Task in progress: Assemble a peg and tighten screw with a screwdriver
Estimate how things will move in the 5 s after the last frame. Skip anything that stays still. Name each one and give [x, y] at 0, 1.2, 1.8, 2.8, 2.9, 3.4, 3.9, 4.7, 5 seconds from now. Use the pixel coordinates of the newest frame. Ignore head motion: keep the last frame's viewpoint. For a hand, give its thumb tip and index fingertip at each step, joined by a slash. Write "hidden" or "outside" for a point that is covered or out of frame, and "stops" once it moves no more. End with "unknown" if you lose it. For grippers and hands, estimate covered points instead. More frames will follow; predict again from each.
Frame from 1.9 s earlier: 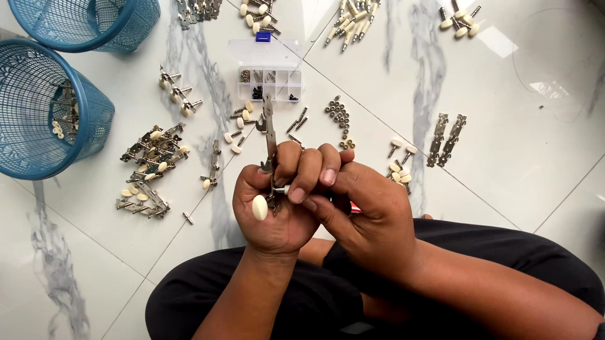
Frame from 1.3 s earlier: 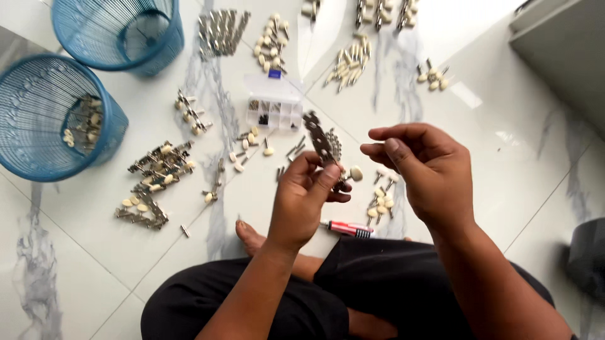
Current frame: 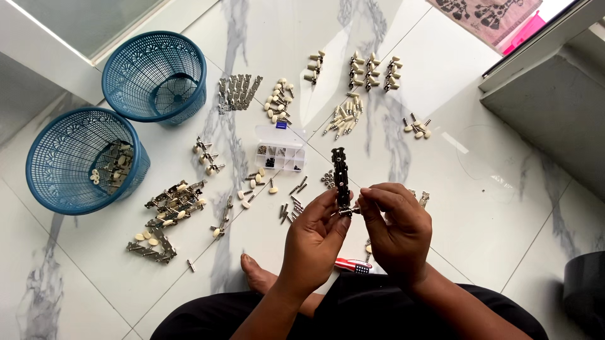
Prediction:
metal tuner plate with cream knob: [341, 181] [352, 185] [356, 186] [364, 198] [363, 196] [358, 193] [354, 188] [391, 252] [333, 203]
bare metal tuner post: [351, 211] hidden hidden hidden hidden hidden hidden [275, 243] [275, 243]
cream-sleeved tuner post: hidden hidden hidden [226, 203] [226, 203] [226, 203] [226, 203] [226, 203] [253, 201]
left hand: [348, 218]/[346, 188] [334, 216]/[339, 194] [326, 213]/[341, 192] [328, 221]/[332, 187] [331, 223]/[335, 188] [333, 213]/[342, 196] [333, 219]/[335, 203] [368, 270]/[374, 262] [312, 225]/[318, 215]
right hand: [363, 199]/[364, 194] [342, 206]/[348, 201] [344, 206]/[361, 177] [346, 214]/[355, 187] [343, 212]/[348, 189] [335, 210]/[336, 205] [330, 209]/[338, 194] [308, 206]/[305, 206] [226, 235]/[224, 233]

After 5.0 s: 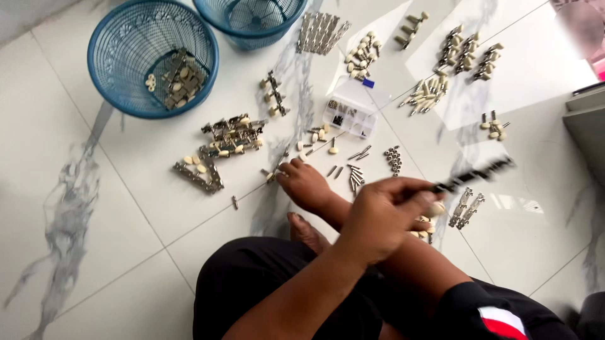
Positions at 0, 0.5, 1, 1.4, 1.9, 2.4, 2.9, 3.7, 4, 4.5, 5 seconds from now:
metal tuner plate with cream knob: [465, 178] [444, 157] [446, 170] [437, 171] [435, 174] [420, 175] [424, 171] [443, 157] [457, 170] [463, 178] [475, 175]
cream-sleeved tuner post: [376, 153] [437, 165] [505, 177] [532, 165] [558, 167] [604, 164] [595, 169] [566, 164] [570, 168] hidden hidden
left hand: [433, 195]/[435, 186] [419, 180]/[419, 172] [429, 185]/[430, 180] [427, 187]/[431, 177] [427, 192]/[432, 179] [422, 194]/[431, 180] [423, 192]/[428, 183] [435, 180]/[435, 171] [445, 183]/[446, 173] [444, 184]/[453, 182] [457, 182]/[461, 187]
right hand: [281, 181]/[279, 178] [317, 185]/[317, 183] [455, 182]/[452, 177] [455, 180]/[452, 175] [457, 181]/[455, 176] [463, 182]/[463, 176] [461, 185]/[460, 182] [453, 186]/[452, 184] [443, 192]/[444, 186] [440, 202]/[441, 194] [453, 203]/[451, 197]

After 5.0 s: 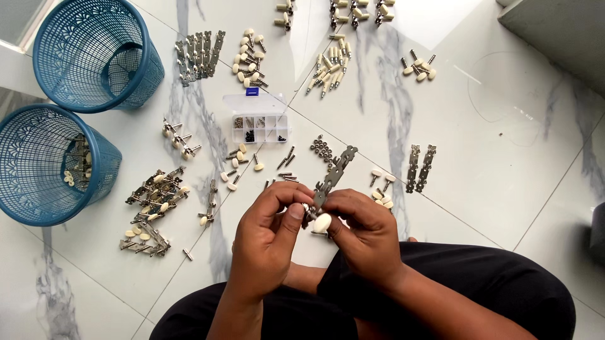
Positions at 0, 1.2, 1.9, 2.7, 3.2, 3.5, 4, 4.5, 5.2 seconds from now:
metal tuner plate with cream knob: [331, 179] [332, 204] [326, 217] [316, 207] [322, 223] [317, 207] [316, 218] [337, 221] [319, 215]
cream-sleeved tuner post: hidden hidden hidden hidden hidden [313, 241] [315, 242] [320, 236] [324, 230]
left hand: [298, 205]/[311, 205] [298, 228]/[302, 221] [296, 242]/[302, 230] [295, 240]/[297, 229] [299, 250]/[301, 233] [298, 247]/[302, 232] [299, 251]/[303, 236] [305, 257]/[310, 240] [312, 246]/[314, 230]
right hand: [326, 214]/[322, 209] [320, 231]/[322, 228] [314, 243]/[310, 240] [316, 247]/[315, 239] [316, 246]/[316, 244] [319, 243]/[318, 236] [322, 247]/[321, 241] [326, 252]/[327, 242] [329, 233]/[330, 225]

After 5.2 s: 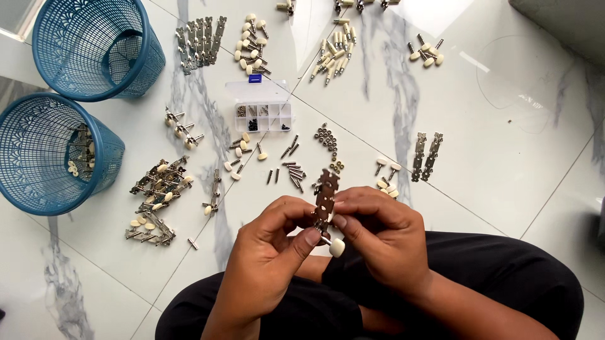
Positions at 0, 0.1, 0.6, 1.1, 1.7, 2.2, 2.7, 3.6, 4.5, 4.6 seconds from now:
metal tuner plate with cream knob: [325, 201] [317, 204] [312, 197] [309, 183] [309, 172] [275, 147] [228, 136] [218, 137] [238, 135] [239, 135]
flag-patterned screwdriver: [336, 232] [336, 232] [336, 232] [336, 232] [336, 232] [336, 232] [305, 234] [139, 144] [179, 121] [178, 119]
cream-sleeved tuner post: [331, 216] [327, 214] [318, 194] [320, 190] hidden hidden hidden hidden hidden hidden
left hand: [318, 232]/[321, 216] [319, 230]/[321, 216] [319, 217]/[309, 207] [314, 198]/[316, 198] [305, 184]/[312, 183] [276, 156]/[280, 155] [232, 149]/[237, 147] [223, 149]/[230, 146] [242, 147]/[247, 145] [243, 147]/[248, 146]
right hand: [336, 220]/[337, 211] [334, 217]/[331, 210] [342, 220]/[326, 204] [331, 206]/[325, 196] [330, 194]/[328, 181] [352, 160]/[350, 156] [345, 226]/[347, 219] [291, 119]/[302, 97] [272, 115]/[282, 100] [271, 114]/[281, 101]

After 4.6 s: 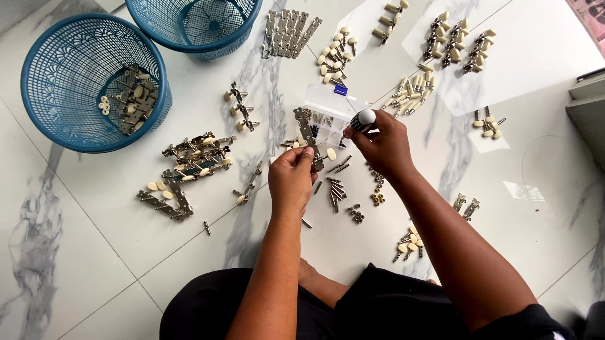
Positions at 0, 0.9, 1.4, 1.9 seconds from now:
metal tuner plate with cream knob: [309, 138] [325, 143] [351, 159] [352, 160]
flag-patterned screwdriver: [360, 123] [400, 131] [438, 188] [427, 184]
left hand: [309, 150]/[313, 151] [324, 155]/[327, 155] [349, 168]/[351, 170] [351, 169]/[353, 171]
right hand: [347, 129]/[360, 120] [377, 134]/[390, 119] [409, 182]/[420, 164] [401, 184]/[410, 167]

